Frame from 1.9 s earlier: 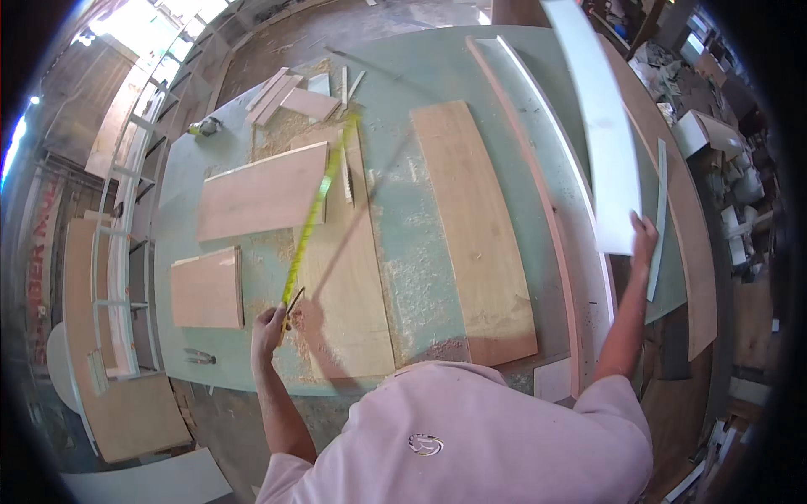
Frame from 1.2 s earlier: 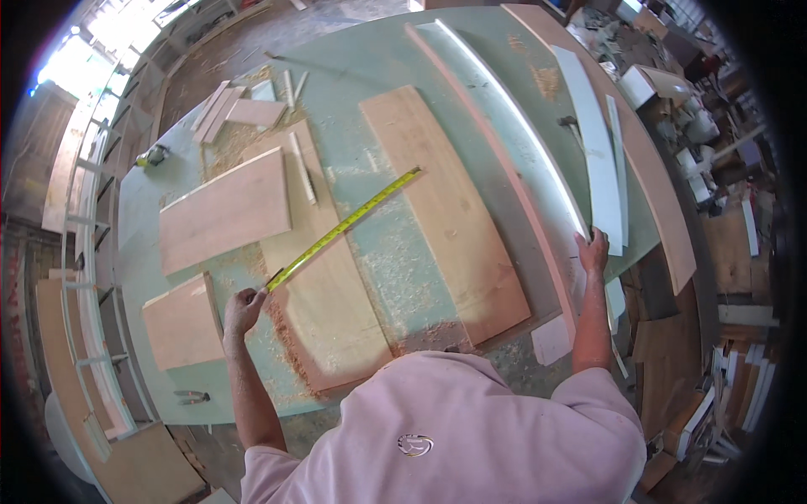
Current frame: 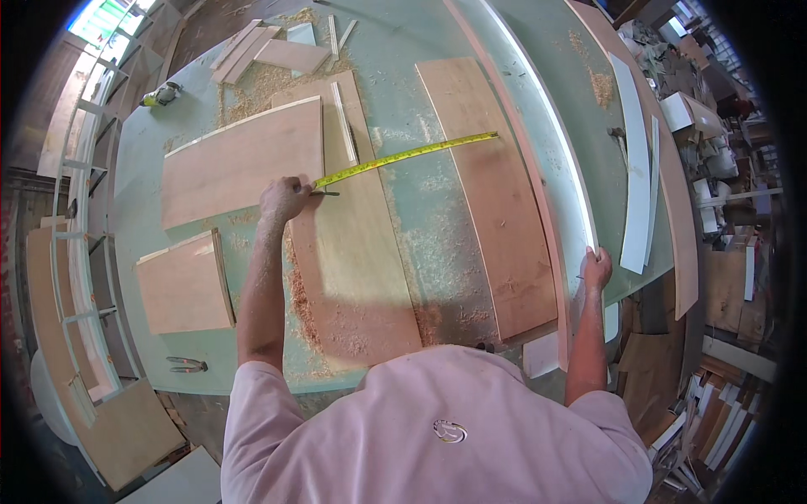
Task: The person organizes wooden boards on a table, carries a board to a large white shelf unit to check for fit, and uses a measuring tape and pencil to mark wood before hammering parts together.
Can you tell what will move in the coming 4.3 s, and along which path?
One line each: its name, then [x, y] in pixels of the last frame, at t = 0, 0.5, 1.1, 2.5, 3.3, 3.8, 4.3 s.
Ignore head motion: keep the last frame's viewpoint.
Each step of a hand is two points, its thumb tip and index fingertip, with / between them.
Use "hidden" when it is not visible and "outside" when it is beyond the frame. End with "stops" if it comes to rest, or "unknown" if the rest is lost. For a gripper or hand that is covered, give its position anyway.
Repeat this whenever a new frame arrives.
blue tape measure with yellow blade: [397, 157] [418, 153] [414, 168] [414, 154] [418, 155] [416, 155] [412, 151]
dark pencil: [324, 193] [346, 175] [307, 161] [326, 163] stops
left hand: [312, 185]/[298, 190] [329, 174]/[319, 176] [313, 188]/[311, 183] [320, 181]/[309, 184] [325, 185]/[311, 187] stops

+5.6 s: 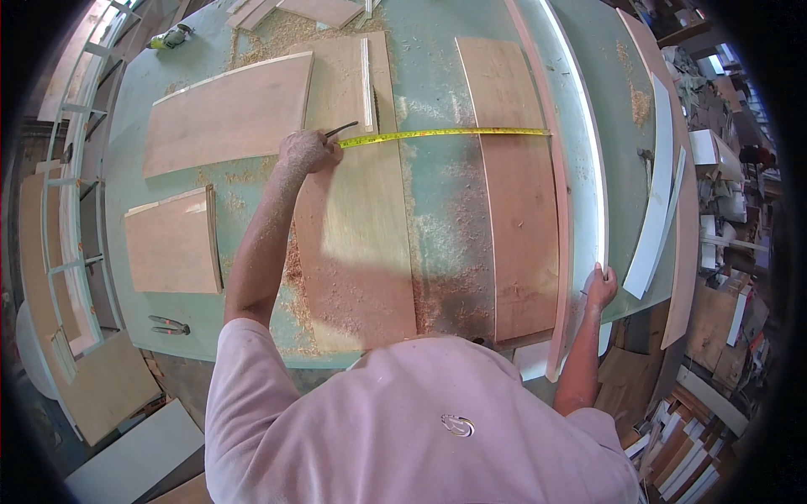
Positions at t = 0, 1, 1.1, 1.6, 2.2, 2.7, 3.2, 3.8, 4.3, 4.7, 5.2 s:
blue tape measure with yellow blade: [438, 132] [436, 132] [436, 132] [436, 132] [438, 131] [438, 131] [436, 131] [422, 142] [415, 181] [415, 201] [426, 207]
dark pencil: [340, 129] [339, 129] [339, 129] [340, 128] [340, 129] [341, 128] [339, 128] [319, 165] [323, 249] [310, 283] [327, 288]
long white fence with wooden rails: [579, 170] [579, 173] [579, 173] [579, 175] [579, 175] [578, 175] [578, 177] [583, 200] [593, 227] [599, 247] [599, 247]
right hand: [598, 264]/[603, 268] [598, 264]/[602, 267] [598, 264]/[601, 268] [599, 264]/[601, 270] [597, 264]/[602, 268] [598, 264]/[602, 267] [599, 263]/[602, 265] [588, 254]/[595, 255] [591, 249]/[599, 248] [622, 294]/[618, 291] [664, 287]/[655, 282]

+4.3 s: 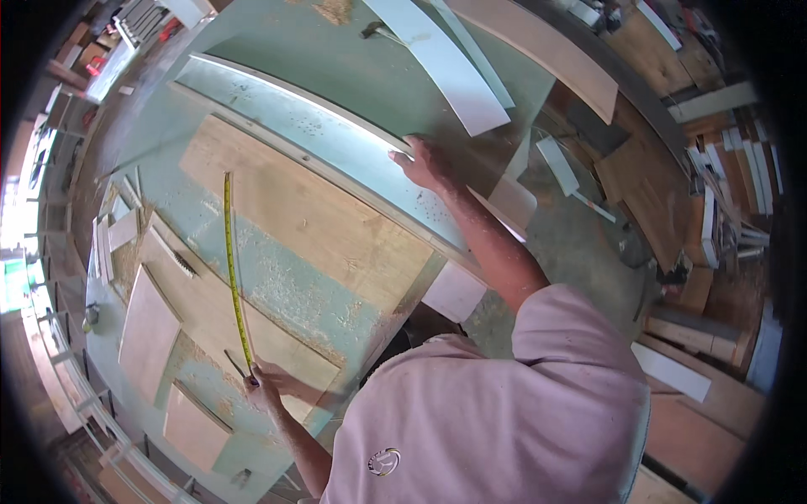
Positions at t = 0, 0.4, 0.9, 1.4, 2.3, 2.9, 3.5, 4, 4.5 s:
blue tape measure with yellow blade: [232, 277] [239, 290] stops
dark pencil: [235, 364] [240, 389] stops
wide white laminate strip: [441, 60] [441, 60] [441, 60] [461, 10] [441, 5] stops
long white fence with wooden rails: [347, 154] [328, 137] stops
hammer with dark grip: [388, 37] [388, 37] [388, 37] [388, 37] [388, 37] [466, 154] [420, 140] [290, 63] [258, 69]
left hand: [253, 364]/[260, 379] [263, 364]/[244, 379] [341, 406]/[330, 415] [379, 252]/[365, 259] [341, 184]/[337, 196] [340, 179]/[334, 187] [344, 182]/[342, 190] [348, 182]/[346, 192] [352, 187]/[348, 195]
right hand: [397, 155]/[410, 143] [490, 139]/[490, 140] [530, 81]/[523, 87] [537, 66]/[546, 73] [462, 109]/[463, 102] [526, 192]/[522, 183] [469, 155]/[474, 149] [325, 71]/[333, 68] [287, 72]/[296, 66]

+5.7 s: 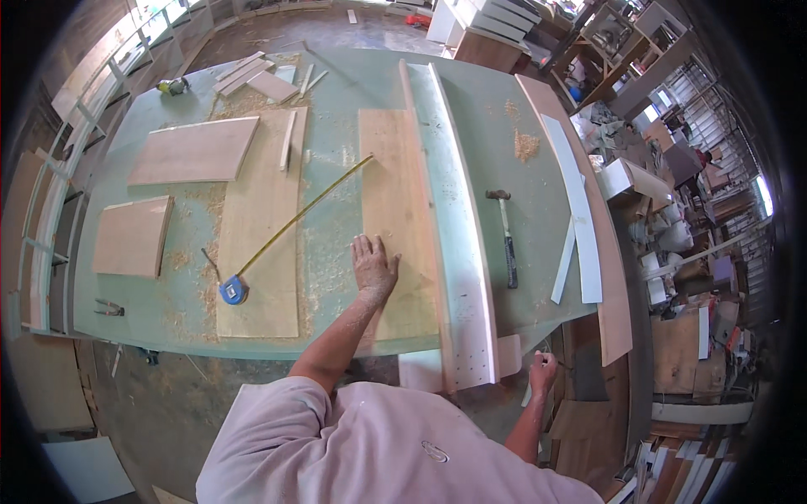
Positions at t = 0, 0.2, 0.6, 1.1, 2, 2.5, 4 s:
blue tape measure with yellow blade: [296, 218] [296, 218] [303, 218] [502, 215] [529, 213] stops
plywood panel with white edge strip: [193, 151] [193, 151] [193, 151] [193, 151] [193, 151] [173, 161] [133, 175]
left hand: [396, 256]/[372, 236] [337, 256]/[312, 237] [256, 276]/[247, 273] [468, 302]/[469, 291] [183, 282]/[193, 288] [155, 286]/[163, 290] [113, 208]/[126, 194]
right hand: [539, 352]/[539, 356] [540, 357]/[540, 362] [528, 325]/[528, 328] [490, 293]/[475, 283] [280, 189]/[284, 189] [235, 164]/[243, 170] [198, 213]/[202, 234]

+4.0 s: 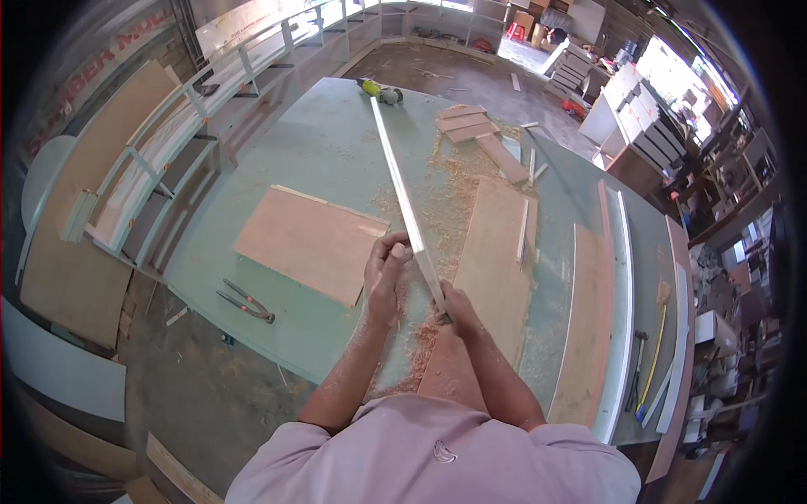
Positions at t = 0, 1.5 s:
plywood panel with white edge strip: [406, 208] [446, 210]
left hand: [402, 251]/[403, 233] [447, 287]/[432, 258]
right hand: [443, 276]/[434, 297] [479, 279]/[457, 253]

